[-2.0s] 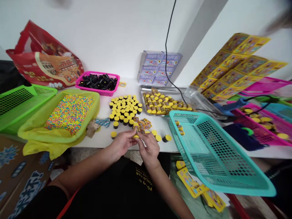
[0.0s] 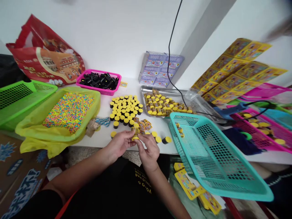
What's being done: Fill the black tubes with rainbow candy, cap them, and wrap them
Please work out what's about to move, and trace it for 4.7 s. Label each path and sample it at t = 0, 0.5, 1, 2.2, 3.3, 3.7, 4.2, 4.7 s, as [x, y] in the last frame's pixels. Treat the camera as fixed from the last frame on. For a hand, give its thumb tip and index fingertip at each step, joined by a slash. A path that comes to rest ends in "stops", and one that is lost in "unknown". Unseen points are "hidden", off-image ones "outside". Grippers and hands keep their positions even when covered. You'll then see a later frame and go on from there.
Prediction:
black tube with yellow cap and printed wrapper: [135, 136] [137, 134] [137, 136] [138, 136] [135, 138] [137, 139] [132, 142] [136, 141]

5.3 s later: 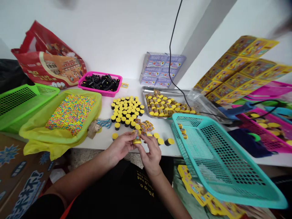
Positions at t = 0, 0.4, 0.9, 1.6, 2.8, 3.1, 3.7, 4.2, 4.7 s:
left hand: [138, 134]/[137, 134] [137, 133]/[136, 136] [138, 135]/[134, 138] [139, 136]/[136, 139] [140, 137]/[139, 142] [136, 133]/[135, 138] [141, 137]/[139, 139] stops
right hand: [138, 144]/[140, 135] [138, 144]/[138, 136] [138, 144]/[137, 140] [139, 144]/[139, 139] [141, 145]/[140, 142] [141, 143]/[140, 140] [142, 144]/[141, 141] [143, 143]/[141, 140] [144, 144]/[142, 143]

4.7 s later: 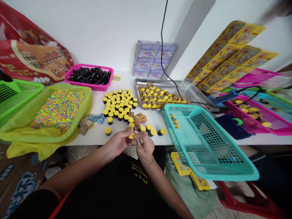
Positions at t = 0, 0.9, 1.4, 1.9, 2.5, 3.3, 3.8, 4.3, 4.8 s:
black tube with yellow cap and printed wrapper: [131, 135] [133, 133] [183, 131] [179, 131] stops
yellow printed wrapper sleeve: hidden hidden hidden hidden hidden hidden hidden [139, 114] [134, 127]
left hand: [134, 129]/[133, 132] [136, 131]/[134, 131] [114, 119]/[113, 124] [95, 123]/[94, 122] [97, 124]/[96, 123] [143, 120]/[142, 114] [143, 116]/[140, 114] [142, 115]/[139, 114] [137, 127]/[132, 130]
right hand: [137, 136]/[134, 136] [132, 138]/[133, 132] [185, 134]/[186, 130] [174, 129]/[179, 128] [141, 141]/[142, 144] [150, 150]/[149, 154] [144, 146]/[143, 151] [145, 135]/[145, 139] [136, 127]/[138, 131]

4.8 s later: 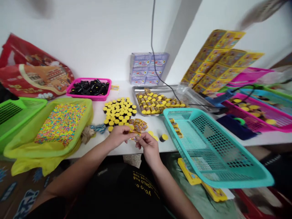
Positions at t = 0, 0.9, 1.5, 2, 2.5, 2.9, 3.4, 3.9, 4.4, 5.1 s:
black tube with yellow cap: [110, 142] [109, 142] [115, 143] [116, 143] [119, 144] [116, 141] [121, 141] [122, 140] [120, 139] [118, 140]
yellow printed wrapper sleeve: [134, 135] [99, 150] [109, 148] [111, 150] [113, 153] [113, 147] [117, 143] [120, 138] [119, 136] [118, 138]
left hand: [137, 135]/[132, 138] [101, 152]/[95, 157] [113, 151]/[112, 149] [117, 148]/[114, 146] [119, 148]/[115, 147] [114, 140]/[115, 141] [117, 139]/[118, 137] [120, 134]/[121, 135] [117, 134]/[119, 135] [118, 135]/[120, 138]
right hand: [137, 136]/[138, 139] [106, 143]/[108, 137] [110, 143]/[114, 140] [112, 143]/[115, 141] [119, 142]/[118, 139] [116, 143]/[115, 137] [117, 144]/[118, 137] [123, 143]/[122, 136] [121, 143]/[120, 137] [122, 145]/[118, 139]

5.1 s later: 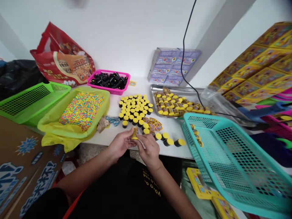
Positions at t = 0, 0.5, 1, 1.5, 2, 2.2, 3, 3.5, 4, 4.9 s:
black tube with yellow cap: [134, 135] [135, 136] [137, 138] [188, 145] [206, 154] stops
yellow printed wrapper sleeve: [134, 133] [134, 133] [136, 136] [190, 146] [206, 154] stops
yellow printed wrapper sleeve: hidden hidden hidden hidden hidden hidden [161, 126] [137, 137] [134, 141] [128, 139]
left hand: [135, 130]/[135, 133] [136, 131]/[135, 134] [138, 133]/[134, 134] [151, 146]/[150, 148] [154, 124]/[150, 125] [155, 123]/[154, 122] [162, 125]/[156, 127] [138, 137]/[137, 140] [114, 124]/[115, 125] [132, 141]/[124, 143]
right hand: [138, 140]/[136, 134] [138, 140]/[135, 135] [137, 140]/[137, 136] [190, 153]/[185, 143] [207, 146]/[207, 143] [192, 160]/[191, 156] [167, 137]/[170, 133] [137, 138]/[140, 142] [135, 142]/[139, 148] [143, 132]/[145, 131]

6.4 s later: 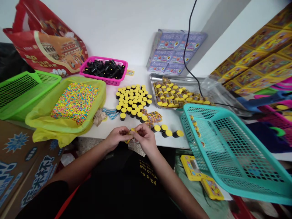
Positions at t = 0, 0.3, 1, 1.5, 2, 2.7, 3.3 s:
yellow printed wrapper sleeve: [129, 138] [129, 140] [131, 137] [132, 128] [133, 127] [133, 127] [135, 128]
left hand: [134, 136]/[131, 135] [135, 139]/[129, 137] [131, 126]/[136, 133] [133, 128]/[133, 127] [133, 123]/[135, 128] [133, 124]/[134, 126] [135, 127]/[136, 131]
right hand: [131, 131]/[138, 132] [134, 131]/[139, 132] [135, 136]/[138, 132] [134, 134]/[134, 128] [135, 134]/[133, 127] [135, 134]/[133, 127] [137, 135]/[135, 132]

